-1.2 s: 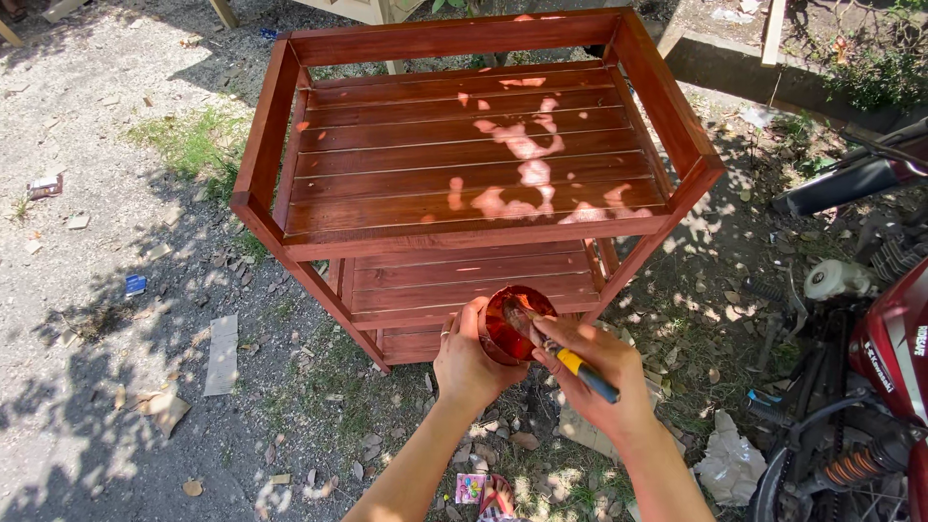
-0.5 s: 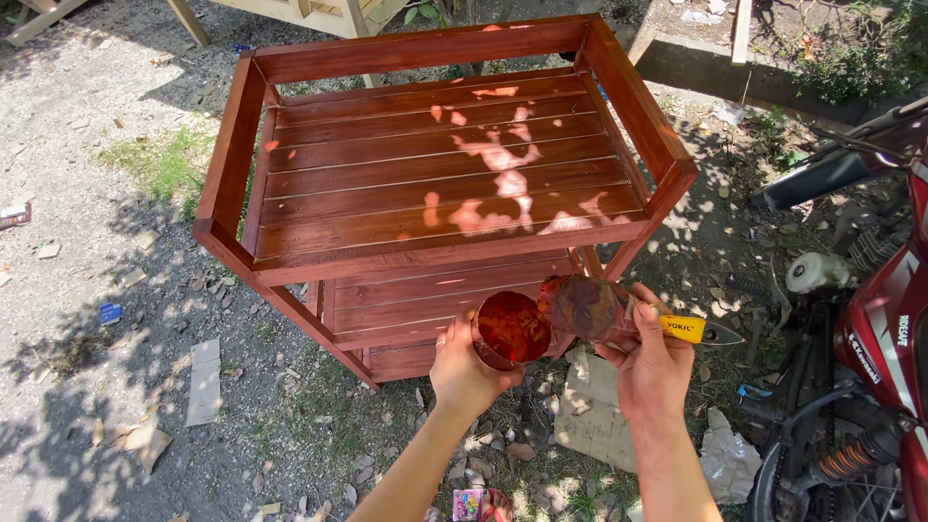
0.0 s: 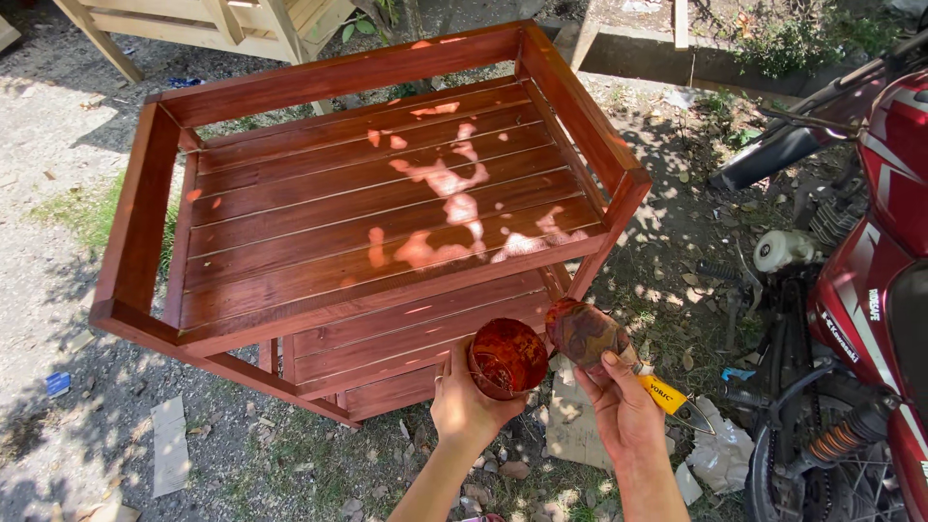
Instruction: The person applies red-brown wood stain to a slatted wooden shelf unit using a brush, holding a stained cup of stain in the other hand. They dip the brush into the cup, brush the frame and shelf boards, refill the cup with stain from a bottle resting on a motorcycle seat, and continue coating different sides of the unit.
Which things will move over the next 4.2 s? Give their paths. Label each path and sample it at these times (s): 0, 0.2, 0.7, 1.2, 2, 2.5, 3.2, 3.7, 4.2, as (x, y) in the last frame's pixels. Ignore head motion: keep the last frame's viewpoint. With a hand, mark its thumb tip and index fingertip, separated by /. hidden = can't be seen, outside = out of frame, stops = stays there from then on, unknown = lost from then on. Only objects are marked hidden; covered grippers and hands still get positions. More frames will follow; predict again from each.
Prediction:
red-stained cup: (506, 360) (515, 352) (480, 361) (397, 392) (229, 463) (263, 453) (441, 393) (487, 371) (485, 368)
yellow-handled paintbrush: (616, 360) (624, 341) (579, 317) (492, 334) (262, 386) (300, 374) (591, 309) (633, 303) (634, 308)
left hand: (525, 400)/(473, 339) (532, 388)/(474, 325) (502, 387)/(448, 339) (425, 413)/(375, 382) (260, 480)/(206, 451) (294, 471)/(234, 436) (463, 422)/(424, 361) (509, 398)/(465, 346) (511, 392)/(466, 339)
right hand: (611, 357)/(611, 345) (616, 336)/(630, 320) (567, 302)/(591, 282) (476, 323)/(498, 299) (249, 371)/(260, 348) (289, 365)/(290, 340) (575, 296)/(597, 279) (616, 285)/(639, 271) (616, 296)/(641, 278)

